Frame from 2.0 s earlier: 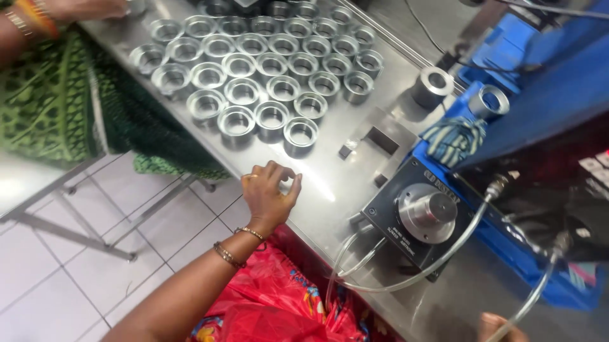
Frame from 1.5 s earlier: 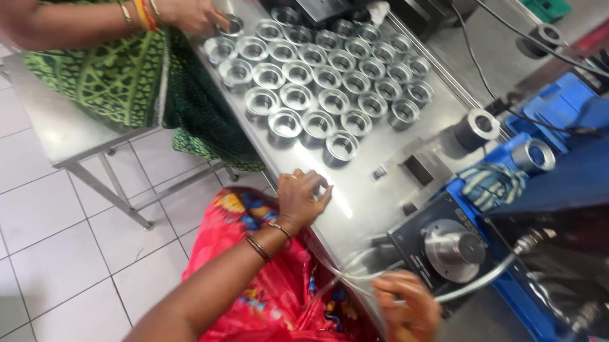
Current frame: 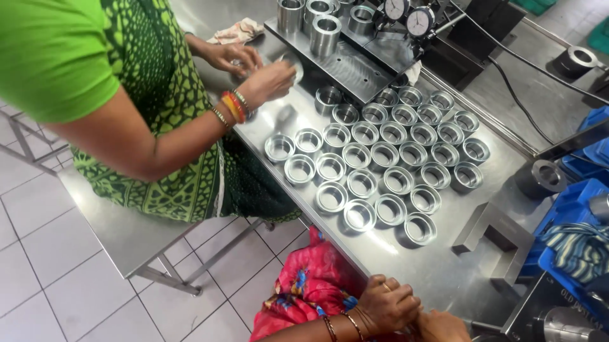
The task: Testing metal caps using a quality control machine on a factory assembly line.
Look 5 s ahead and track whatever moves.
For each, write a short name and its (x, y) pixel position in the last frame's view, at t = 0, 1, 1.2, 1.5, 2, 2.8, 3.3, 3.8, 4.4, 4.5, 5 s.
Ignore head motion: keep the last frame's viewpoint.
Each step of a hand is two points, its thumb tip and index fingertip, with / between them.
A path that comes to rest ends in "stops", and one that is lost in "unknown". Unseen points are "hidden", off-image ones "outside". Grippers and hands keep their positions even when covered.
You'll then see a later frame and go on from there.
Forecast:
shiny metal cap: (359, 216) (359, 216) (359, 216) (359, 216) (366, 212) (396, 54) (403, 47) (403, 50) (362, 64) (334, 71) (282, 71)
shiny metal cap: (362, 183) (362, 183) (362, 183) (362, 183) (362, 183) (362, 183) (362, 183) (365, 193) (394, 120) (407, 82) (392, 56)
left hand: (414, 305)/(409, 301) (267, 295)/(268, 295) (283, 241)/(281, 240) (337, 219)/(334, 218) (354, 172)/(354, 175) (387, 72)/(396, 58) (407, 69)/(405, 61) (408, 68)/(407, 67) (361, 93)/(361, 86) (334, 101)/(333, 95) (294, 101)/(294, 90)

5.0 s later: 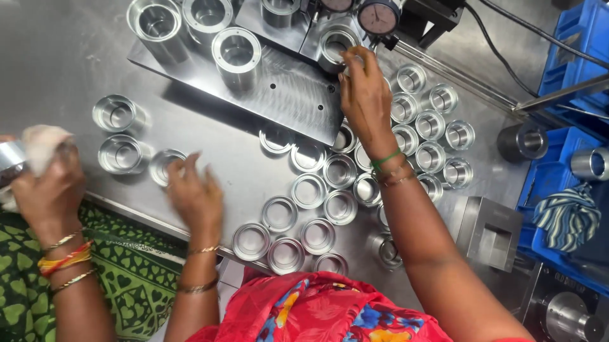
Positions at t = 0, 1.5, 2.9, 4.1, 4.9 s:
shiny metal cap: (338, 46) (250, 157) (201, 149) stops
shiny metal cap: (341, 206) (356, 76) (334, 77) (176, 120) (176, 120)
shiny metal cap: (340, 171) (340, 171) (347, 181) (346, 40) (346, 35)
shiny metal cap: (309, 191) (309, 191) (309, 191) (309, 191) (319, 200)
left hand: (213, 168)/(205, 153) (263, 182)/(261, 169) (337, 105)/(332, 90) (271, 137)/(268, 129) (344, 64)/(353, 45)
right hand: (342, 77)/(343, 61) (352, 101)/(357, 89) (343, 201)/(343, 190) (351, 72)/(348, 56) (327, 222)/(322, 210)

